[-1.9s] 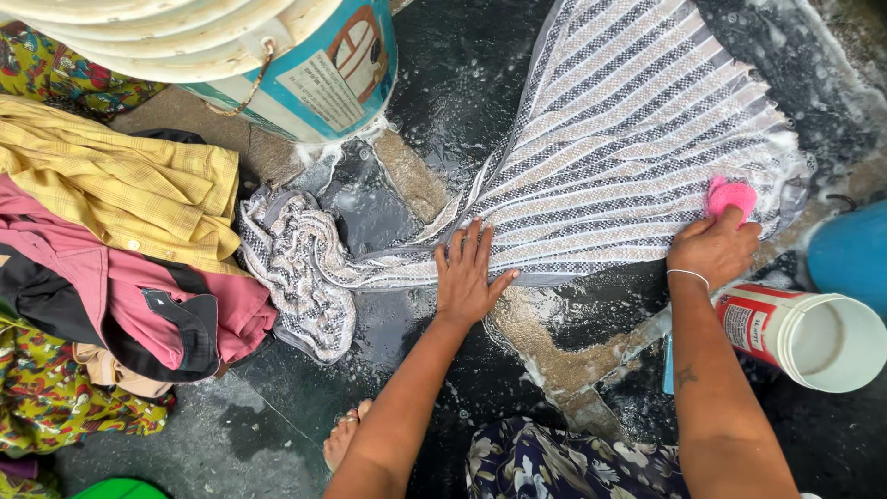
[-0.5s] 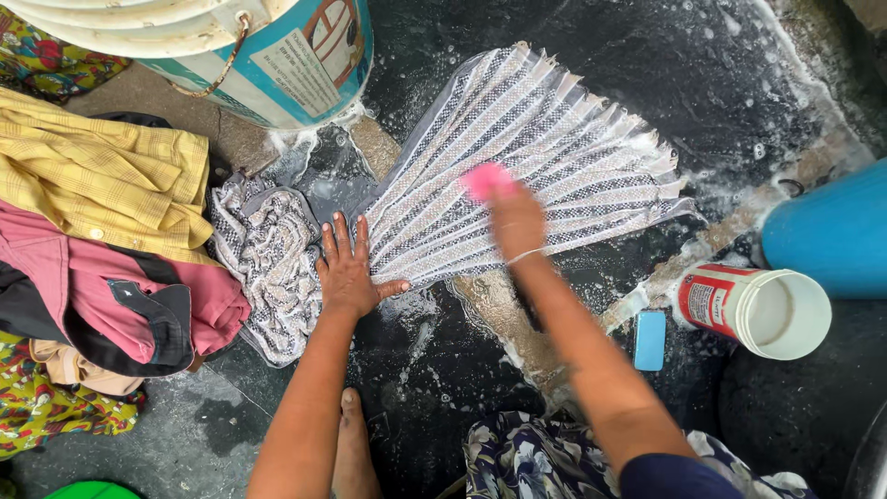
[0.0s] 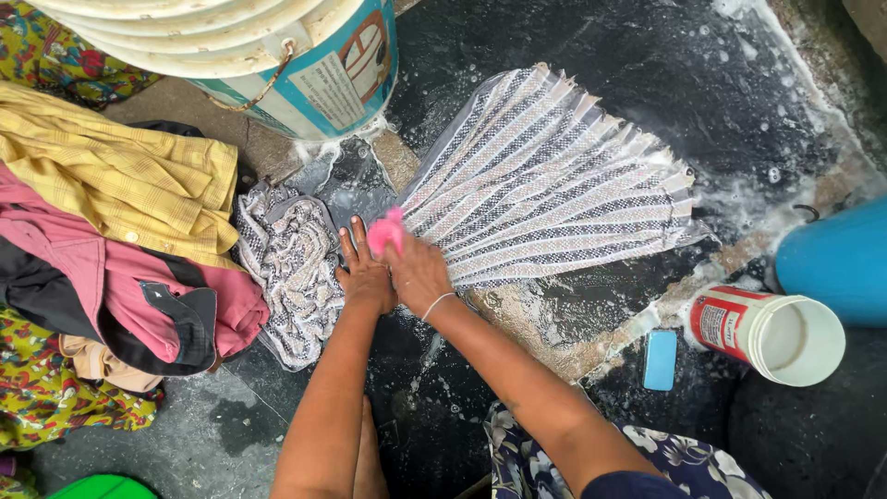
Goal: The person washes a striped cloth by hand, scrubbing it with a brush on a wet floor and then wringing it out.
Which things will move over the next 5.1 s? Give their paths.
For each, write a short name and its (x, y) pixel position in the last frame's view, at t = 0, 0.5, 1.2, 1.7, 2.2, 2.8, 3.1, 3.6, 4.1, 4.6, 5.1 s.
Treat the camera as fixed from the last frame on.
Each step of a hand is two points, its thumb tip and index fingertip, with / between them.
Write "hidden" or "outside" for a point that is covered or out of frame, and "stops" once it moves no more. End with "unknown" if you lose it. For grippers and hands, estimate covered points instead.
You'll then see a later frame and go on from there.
grey and white striped cloth: (464, 215) (458, 225) (454, 229) (455, 220) (449, 224) (449, 239) (457, 239) (463, 231) (453, 235) (465, 208) (454, 229)
pink scrub brush: (388, 236) (597, 174) (525, 172) (684, 126) (519, 82) (558, 180) (539, 212) (707, 225) (590, 205) (411, 226) (501, 187)
right hand: (421, 249)/(416, 241) (589, 193)/(591, 192) (518, 191)/(518, 183) (663, 127)/(678, 133) (527, 108)/(518, 89) (557, 199)/(561, 194) (536, 231)/(540, 228) (678, 237)/(696, 226) (588, 229)/(597, 217) (427, 251)/(419, 236) (496, 206)/(503, 205)

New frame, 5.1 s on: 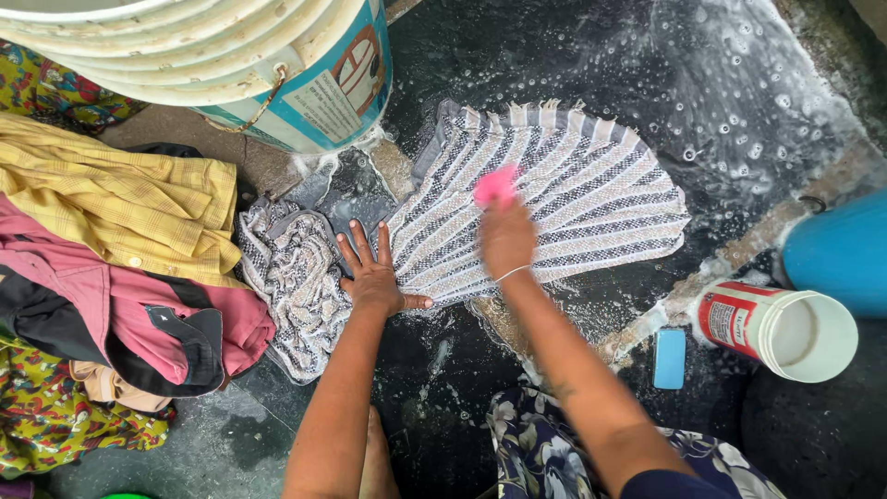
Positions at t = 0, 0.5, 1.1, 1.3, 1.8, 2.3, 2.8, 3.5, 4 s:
grey and white striped cloth: (450, 236) (449, 236) (455, 234) (447, 231) (449, 236) (454, 263) (469, 415) (481, 410) (475, 384)
pink scrub brush: (496, 190) (690, 140) (554, 99) (622, 146) (645, 240) (668, 476) stops
left hand: (431, 309)/(379, 225) (428, 308)/(376, 220) (427, 307)/(379, 217) (428, 308)/(378, 220) (425, 315)/(374, 228) (453, 262)/(428, 232) (540, 399)/(561, 358) (568, 416)/(574, 311) (522, 351)/(523, 328)
right hand: (492, 210)/(499, 209) (663, 160)/(678, 144) (554, 121)/(557, 99) (611, 171)/(622, 156) (636, 259)/(651, 241) (646, 379)/(652, 334) (542, 377)/(537, 346) (576, 363)/(581, 348) (545, 368)/(547, 342)

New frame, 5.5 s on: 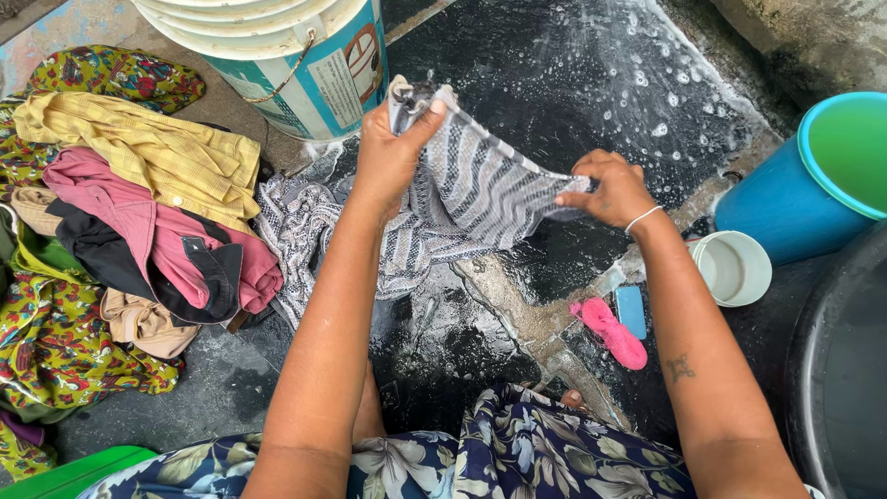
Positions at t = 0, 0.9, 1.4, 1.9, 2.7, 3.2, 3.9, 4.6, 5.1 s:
grey and white striped cloth: (443, 201) (394, 227) (429, 229) (508, 250) (403, 231) (374, 252) (374, 164) (417, 135) (427, 165)
left hand: (447, 109)/(442, 119) (518, 151)/(496, 114) (589, 241)/(577, 196) (413, 263)/(414, 254) (562, 167)/(540, 141) (527, 109)/(520, 154) outside/(226, 48) (179, 116)/(198, 140) (276, 184)/(273, 220)
right hand: (559, 206)/(572, 184) (536, 157)/(512, 132) (687, 86)/(639, 126) (885, 48)/(839, 65) (457, 196)/(470, 155) (466, 186)/(483, 150) (411, 271)/(418, 233) (537, 133)/(548, 96) (469, 210)/(476, 162)

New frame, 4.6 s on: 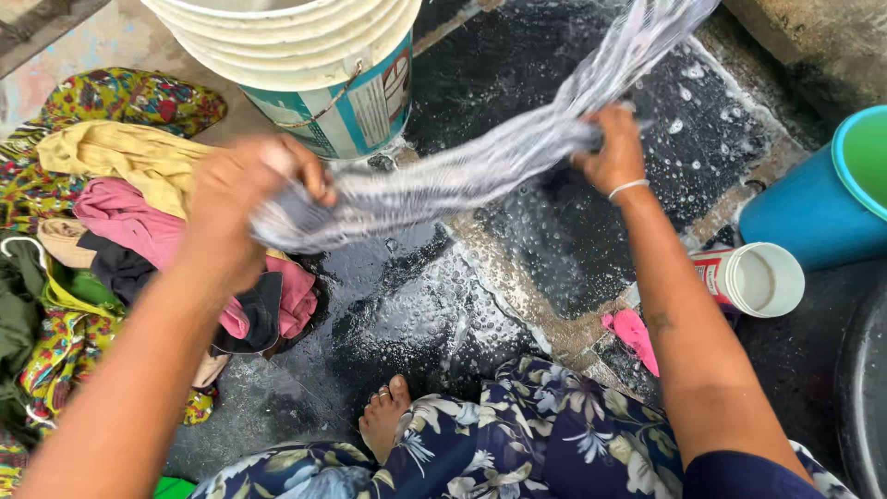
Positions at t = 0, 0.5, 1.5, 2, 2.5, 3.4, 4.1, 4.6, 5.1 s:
grey and white striped cloth: (478, 169) (472, 191) (468, 186) (479, 173) (498, 169) (524, 163) (543, 180) (562, 197) (616, 132)
left hand: (277, 171)/(291, 192) (323, 216)/(318, 252) (350, 310)/(336, 276) (467, 126)/(489, 115) unknown
right hand: (576, 157)/(590, 121) (504, 231)/(511, 184) (570, 192)/(579, 156) (537, 272)/(584, 235) (533, 274)/(580, 236) (548, 220)/(516, 225) (527, 202)/(528, 194) (587, 180)/(558, 173) (626, 96)/(693, 34)

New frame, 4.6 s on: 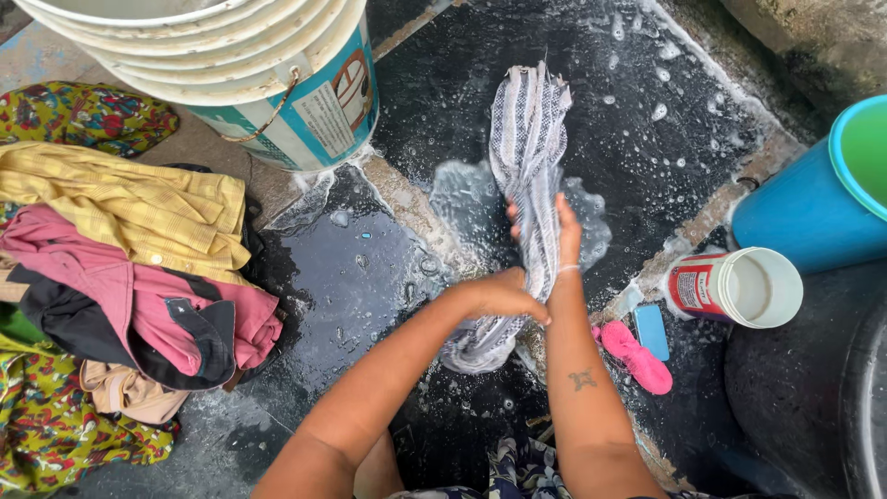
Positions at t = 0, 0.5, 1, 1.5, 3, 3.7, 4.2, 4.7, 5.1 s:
grey and white striped cloth: (534, 215) (586, 149) (503, 253) (652, 171) (691, 173) (710, 186) (505, 234) (658, 138) (604, 242)
left hand: (542, 319)/(547, 301) (541, 352)/(546, 312) (456, 411)/(454, 373) (503, 344)/(528, 264) (529, 320)/(555, 237) (517, 329)/(556, 254) (441, 377)/(464, 341) (535, 310)/(553, 237) (468, 368)/(502, 307)
right hand: (561, 195)/(530, 186) (595, 107)/(666, 37) (525, 241)/(498, 232) (736, 46)/outside (787, 52)/outside (779, 106)/(823, 24) (526, 268)/(520, 228) (698, 62)/outside (626, 220)/(644, 162)

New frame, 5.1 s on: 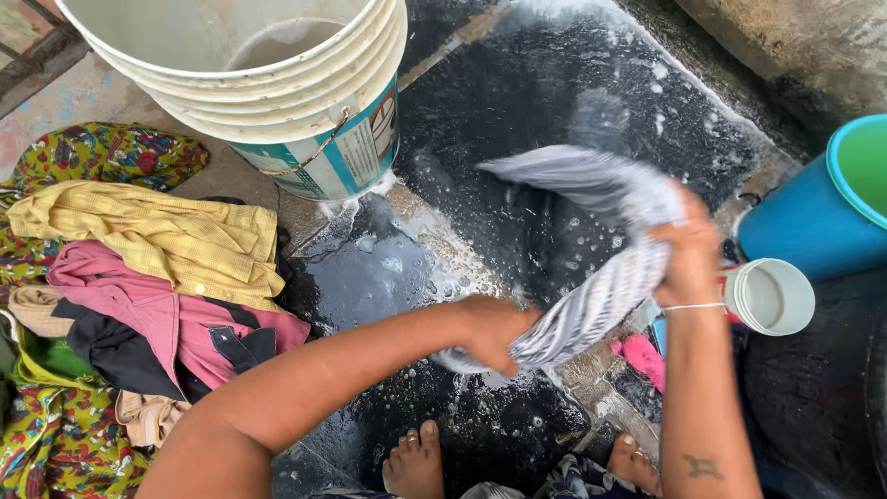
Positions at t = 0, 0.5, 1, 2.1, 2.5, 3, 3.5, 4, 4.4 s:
grey and white striped cloth: (631, 256) (564, 233) (456, 276) (472, 263) (464, 290) (449, 277) (470, 277) (466, 287) (484, 280)
left hand: (506, 378)/(533, 319) (495, 355)/(502, 308) (465, 255)/(461, 258) (489, 279)/(480, 274) (453, 228)/(468, 235) (477, 224)/(477, 246) (502, 263)/(501, 280) (503, 267)/(479, 229) (477, 232)/(514, 258)
right hand: (650, 235)/(664, 183) (566, 219)/(578, 170) (445, 327)/(466, 265) (469, 214)/(481, 214) (467, 209)/(477, 224) (503, 191)/(486, 181) (497, 198)/(498, 180) (485, 207)/(493, 173) (562, 194)/(497, 210)

